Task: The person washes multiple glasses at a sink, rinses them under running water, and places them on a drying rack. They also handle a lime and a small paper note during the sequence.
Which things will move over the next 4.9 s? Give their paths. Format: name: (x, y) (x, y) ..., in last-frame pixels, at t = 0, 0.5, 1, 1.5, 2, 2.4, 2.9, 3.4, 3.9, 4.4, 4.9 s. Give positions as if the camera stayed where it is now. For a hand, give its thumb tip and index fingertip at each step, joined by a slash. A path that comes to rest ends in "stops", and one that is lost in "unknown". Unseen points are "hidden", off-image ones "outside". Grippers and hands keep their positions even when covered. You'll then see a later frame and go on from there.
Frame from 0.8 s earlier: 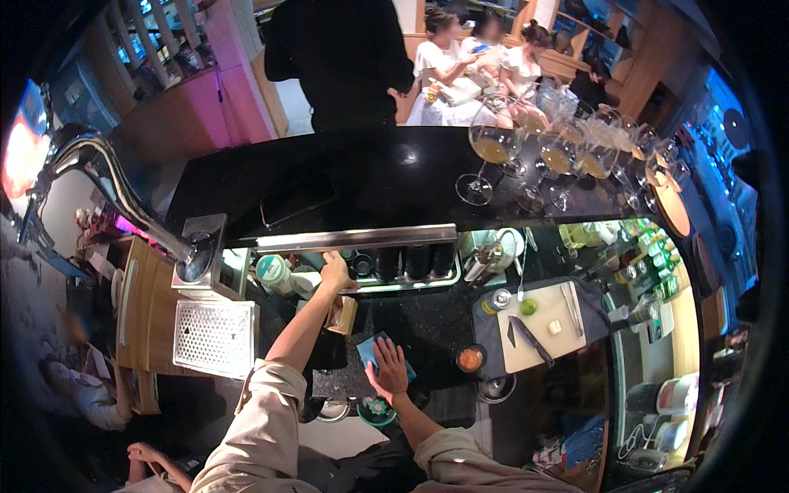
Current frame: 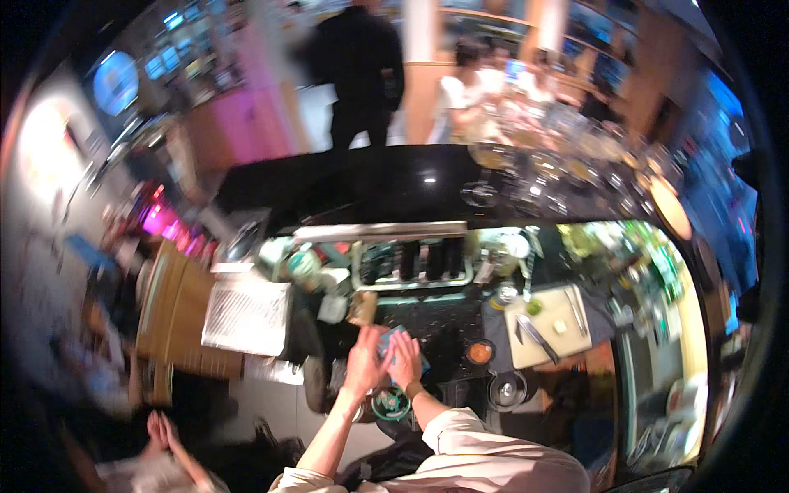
left hand: (392, 346)/(385, 335) (345, 482)/(345, 489) outside/(354, 491) outside outside outside unknown
right hand: (387, 352)/(393, 337) (397, 339)/(400, 323) (349, 348)/(351, 344) (327, 443)/(331, 437) (334, 448)/(338, 444) (337, 430)/(344, 424) (305, 450)/(310, 448) (331, 463)/(330, 462) (289, 459)/(291, 458) (282, 463)/(284, 463) (300, 463)/(301, 464)

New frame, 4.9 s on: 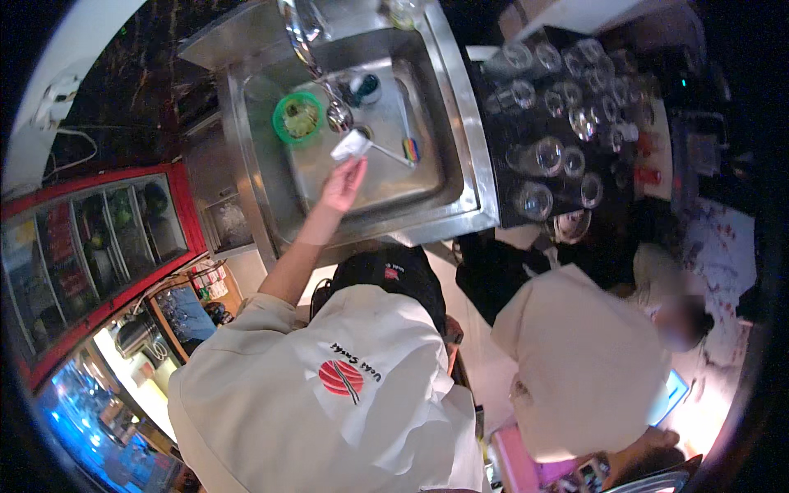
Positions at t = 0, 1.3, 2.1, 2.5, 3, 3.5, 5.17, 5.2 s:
small white paper note: (350, 145) (487, 327) (378, 396) (372, 392) (349, 387) (320, 360) hidden hidden
left hand: (349, 155)/(354, 155) (463, 319)/(458, 318) (373, 388)/(373, 383) (373, 384)/(375, 382) (381, 320)/(382, 311) (358, 293)/(355, 279) (351, 269)/(348, 262) (353, 268)/(350, 260)
right hand: (442, 330)/(442, 323) (356, 334)/(353, 332) (363, 394)/(367, 392) (367, 390)/(370, 388) (345, 386)/(349, 384) (315, 354)/(313, 353) (333, 334)/(329, 332) (335, 331)/(332, 330)

